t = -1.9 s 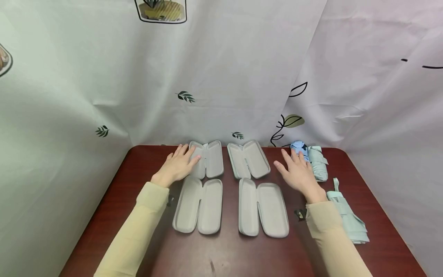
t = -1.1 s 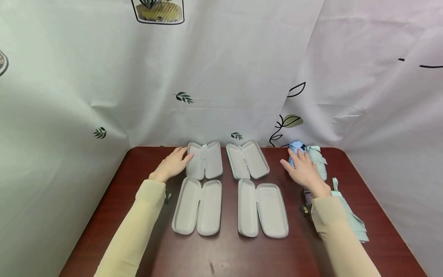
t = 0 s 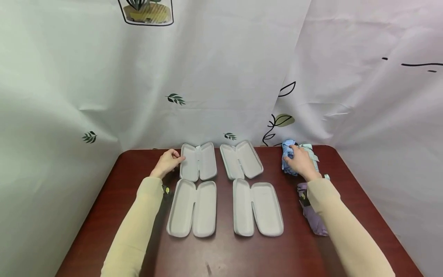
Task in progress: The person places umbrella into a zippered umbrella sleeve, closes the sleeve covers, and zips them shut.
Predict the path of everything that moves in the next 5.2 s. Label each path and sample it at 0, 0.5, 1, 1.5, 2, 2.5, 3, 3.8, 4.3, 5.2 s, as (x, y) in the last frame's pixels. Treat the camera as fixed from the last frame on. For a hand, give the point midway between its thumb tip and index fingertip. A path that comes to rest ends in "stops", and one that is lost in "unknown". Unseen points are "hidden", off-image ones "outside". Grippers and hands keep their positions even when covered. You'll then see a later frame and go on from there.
blue folded umbrella: (290, 157) (290, 157) (288, 156) (286, 156) (285, 158) (276, 149) (255, 143) (227, 147) (211, 151) (205, 158)
right hand: (287, 152) (287, 150) (286, 151) (285, 152) (284, 155) (271, 147) (251, 139) (222, 143) (207, 147) (200, 152)

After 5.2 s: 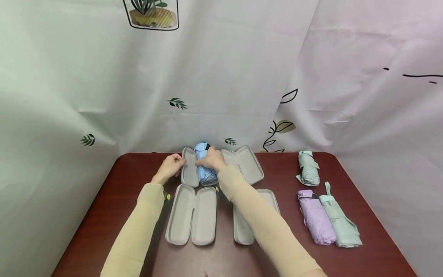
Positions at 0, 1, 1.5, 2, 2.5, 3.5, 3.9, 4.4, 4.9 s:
right hand: (201, 156) (203, 159) (205, 164) (206, 166) (206, 165) (205, 167) (206, 171) (207, 177) (206, 177)

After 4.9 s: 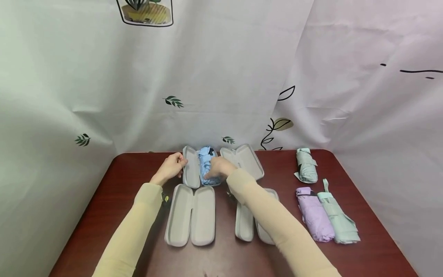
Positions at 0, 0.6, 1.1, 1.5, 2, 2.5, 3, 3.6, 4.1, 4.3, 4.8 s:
blue folded umbrella: (208, 165) (207, 164) (207, 164) (208, 165) (210, 166) (208, 167) (213, 175) hidden hidden hidden hidden
left hand: (180, 163) (181, 162) (183, 161) (189, 160) (189, 156) (190, 158) (195, 161) (198, 161) stops
right hand: (204, 176) (203, 173) (204, 177) (203, 171) (211, 161) (216, 171) (216, 170) (214, 170) (213, 172) stops

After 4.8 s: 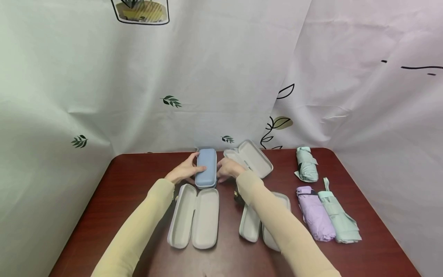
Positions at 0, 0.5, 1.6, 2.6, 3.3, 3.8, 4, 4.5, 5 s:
left hand: (198, 161) (199, 161) (197, 163) (195, 166) (189, 180) (185, 186) (181, 187) stops
right hand: (213, 175) (214, 179) (202, 161) (202, 170) (202, 171) (201, 171) (200, 172) stops

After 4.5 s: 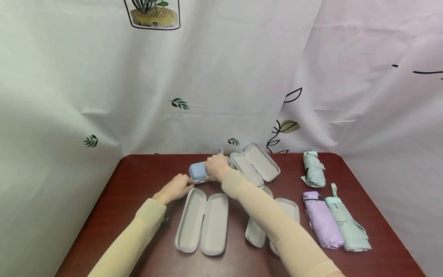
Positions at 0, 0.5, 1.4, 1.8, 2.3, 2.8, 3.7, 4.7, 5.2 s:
left hand: (188, 189) (187, 187) (190, 182) (203, 185) (204, 188) (203, 189) (199, 190) (197, 188) (195, 186)
right hand: (204, 176) (204, 175) (209, 168) (209, 169) (207, 168) (210, 180) (203, 177) (210, 164) (211, 169)

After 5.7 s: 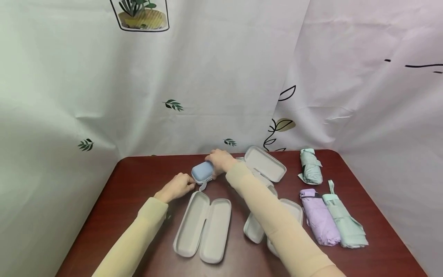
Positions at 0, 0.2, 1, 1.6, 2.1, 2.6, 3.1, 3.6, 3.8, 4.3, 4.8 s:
left hand: (188, 189) (187, 190) (187, 185) (185, 181) (179, 180) (181, 177) (197, 167) (223, 168) (231, 171) (245, 176) (245, 175)
right hand: (205, 171) (204, 171) (202, 174) (201, 171) (204, 168) (208, 167) (233, 161) (275, 157) (288, 158) (306, 158) (311, 161)

